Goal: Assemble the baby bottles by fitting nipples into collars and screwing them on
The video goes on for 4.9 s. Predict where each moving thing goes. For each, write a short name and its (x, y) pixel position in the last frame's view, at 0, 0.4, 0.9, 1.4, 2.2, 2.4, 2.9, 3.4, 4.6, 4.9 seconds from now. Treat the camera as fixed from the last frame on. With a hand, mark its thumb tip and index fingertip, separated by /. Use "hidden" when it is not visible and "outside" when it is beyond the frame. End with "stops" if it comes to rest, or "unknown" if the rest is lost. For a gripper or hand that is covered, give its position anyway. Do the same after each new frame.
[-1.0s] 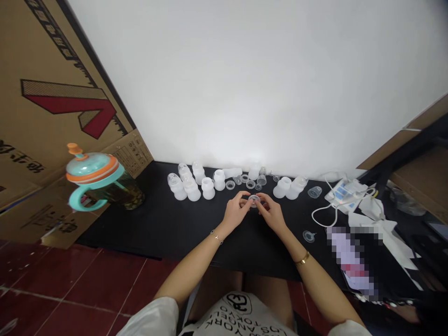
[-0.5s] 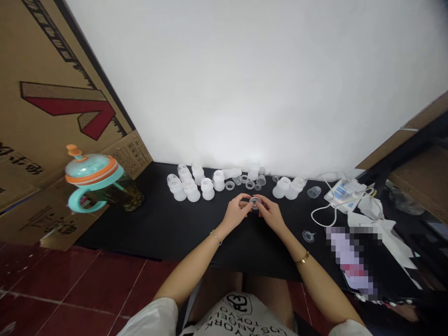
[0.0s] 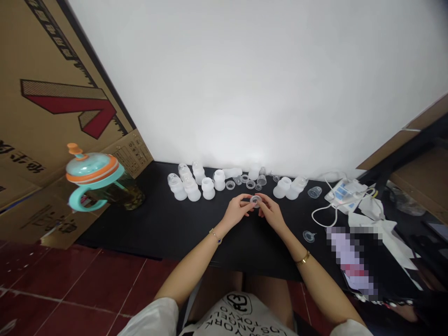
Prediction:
right hand: (258, 201)/(254, 196) (258, 200)/(254, 196) (258, 199)/(255, 196) (258, 200)/(255, 197) (256, 203)/(253, 198) (256, 203)/(253, 198) (255, 204)/(253, 199) (256, 201)/(252, 201) (254, 202)/(252, 205) (254, 202)/(252, 205)

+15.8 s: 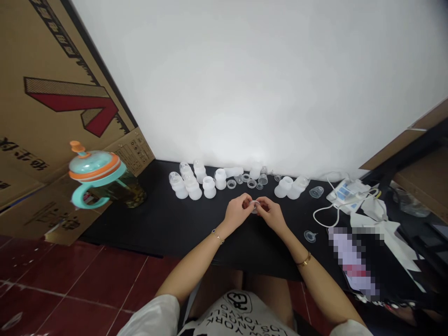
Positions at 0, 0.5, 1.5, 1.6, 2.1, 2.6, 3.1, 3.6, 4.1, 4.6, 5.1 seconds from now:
left hand: (254, 203)/(252, 205) (254, 202)/(252, 204) (255, 200)/(255, 200) (254, 200)/(255, 200) (255, 200)/(255, 200) (259, 207)/(261, 202) (259, 210)/(261, 203) (256, 206)/(258, 201) (250, 200)/(254, 197) stops
right hand: (255, 204)/(254, 204) (255, 204)/(255, 204) (257, 204)/(256, 199) (257, 204)/(256, 200) (256, 204)/(256, 199) (260, 204)/(257, 200) (260, 202)/(257, 199) (259, 200)/(256, 197) (255, 202)/(255, 192) stops

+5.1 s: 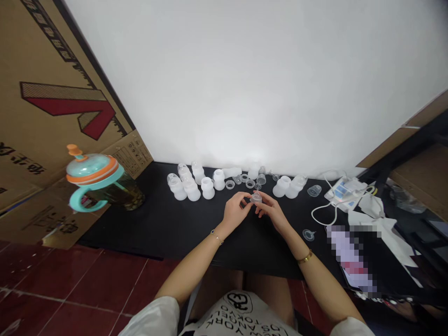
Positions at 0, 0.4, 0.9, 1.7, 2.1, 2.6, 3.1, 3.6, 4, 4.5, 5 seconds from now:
clear bottle collar with nipple: (256, 198) (257, 198) (260, 196) (262, 194) (265, 195) stops
frosted white baby bottle: (207, 189) (207, 189) (207, 189) (221, 184) (235, 192) (241, 192) (240, 195) (240, 193) (239, 193) (241, 196) (244, 197)
left hand: (251, 203)/(252, 198) (248, 200)/(251, 196) (218, 182)/(208, 172) (229, 185)/(216, 179) (233, 183)/(237, 184) (238, 186)/(243, 187) (243, 194)/(243, 188) (241, 192)/(242, 188) (235, 187)/(245, 190) (239, 190)/(246, 192) (243, 194)/(247, 190)
right hand: (255, 202)/(253, 191) (257, 202)/(254, 191) (260, 200)/(257, 190) (265, 195)/(261, 191) (268, 191)/(260, 195) (271, 190)/(263, 195) (270, 190)/(263, 196) (271, 190)/(265, 195) (271, 190)/(265, 195) (271, 191)/(266, 194) (269, 195)/(265, 189)

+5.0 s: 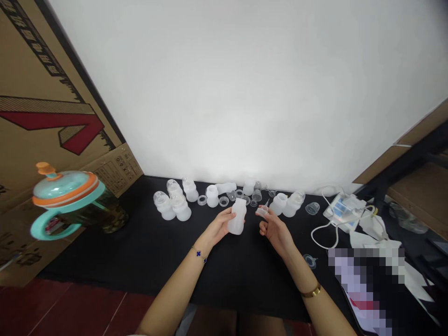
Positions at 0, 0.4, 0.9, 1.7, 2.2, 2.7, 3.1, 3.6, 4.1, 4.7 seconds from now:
frosted white baby bottle: (237, 217) (236, 216) (238, 220) (241, 224) stops
left hand: (236, 213)/(242, 207) (233, 209)/(241, 212) (239, 211)/(243, 212) (243, 217)/(245, 217) stops

